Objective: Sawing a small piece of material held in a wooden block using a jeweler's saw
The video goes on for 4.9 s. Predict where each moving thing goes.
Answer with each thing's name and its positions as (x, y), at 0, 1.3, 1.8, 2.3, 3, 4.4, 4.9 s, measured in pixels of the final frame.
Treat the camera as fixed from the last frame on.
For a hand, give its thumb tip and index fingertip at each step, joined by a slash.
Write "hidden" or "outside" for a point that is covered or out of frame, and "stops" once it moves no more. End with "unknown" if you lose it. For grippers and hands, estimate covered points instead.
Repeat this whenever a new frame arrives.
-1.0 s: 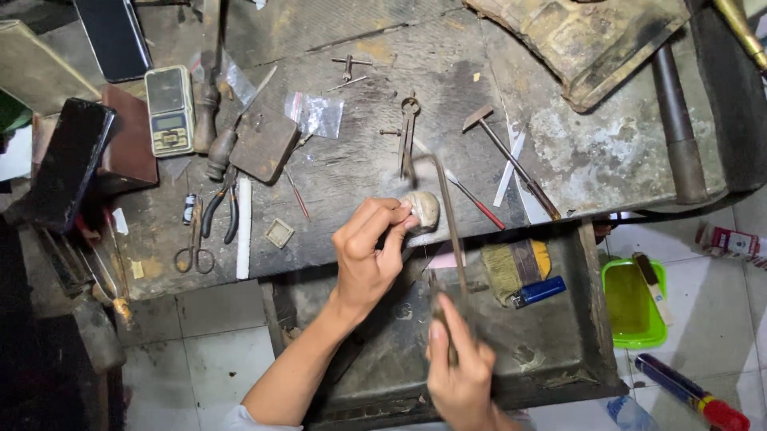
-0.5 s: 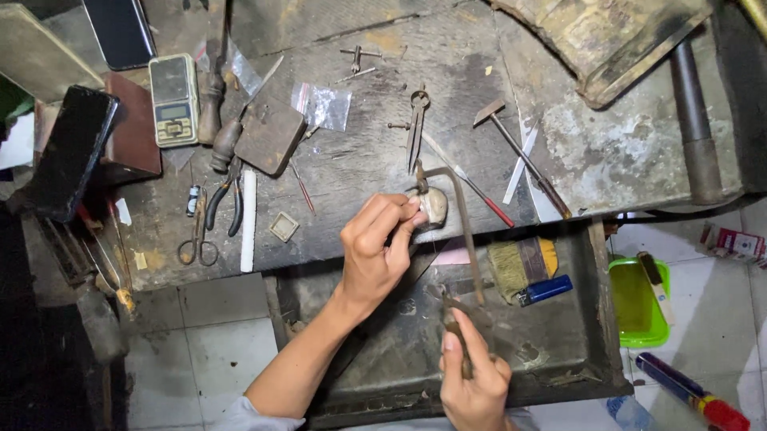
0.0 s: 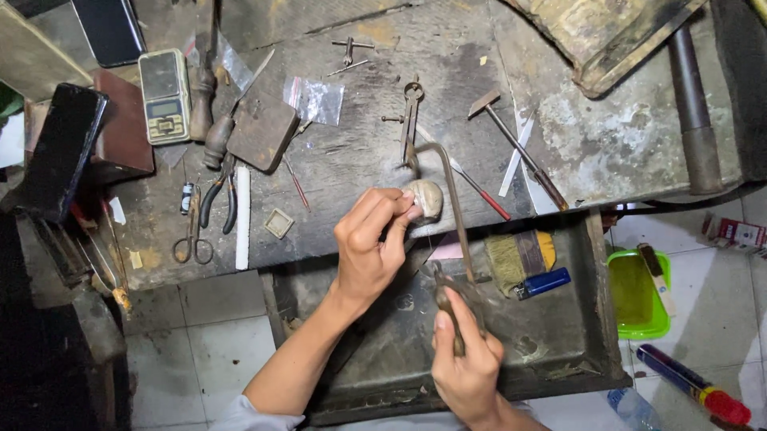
jeweler's saw with wooden handle: (458, 235) (459, 208) (459, 207) (457, 207) (455, 214) (461, 244) (458, 231)
right hand: (441, 321)/(447, 295) (442, 288)/(446, 261) (442, 287)/(448, 259) (439, 286)/(444, 259) (440, 297)/(443, 268) (446, 326)/(453, 299) (445, 313)/(449, 285)

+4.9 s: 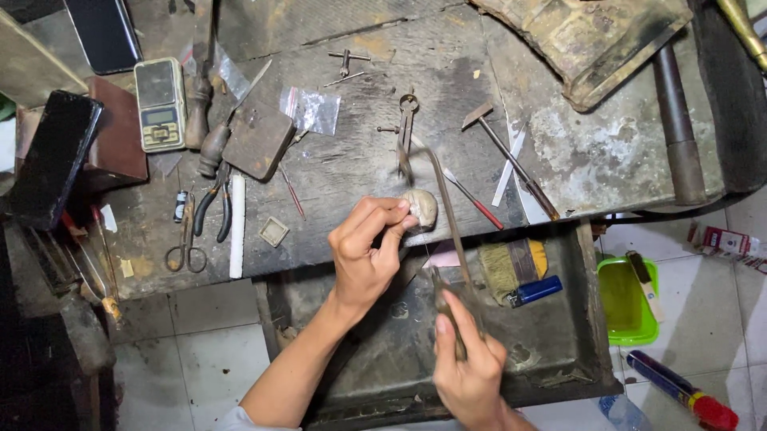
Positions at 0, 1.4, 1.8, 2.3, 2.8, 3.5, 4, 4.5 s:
right hand: (441, 321)/(446, 293) (447, 333)/(451, 305) (441, 334)/(447, 305) (447, 331)/(453, 302) (445, 318)/(447, 288) (449, 321)/(452, 292) (444, 324)/(447, 292) (454, 339)/(457, 309)

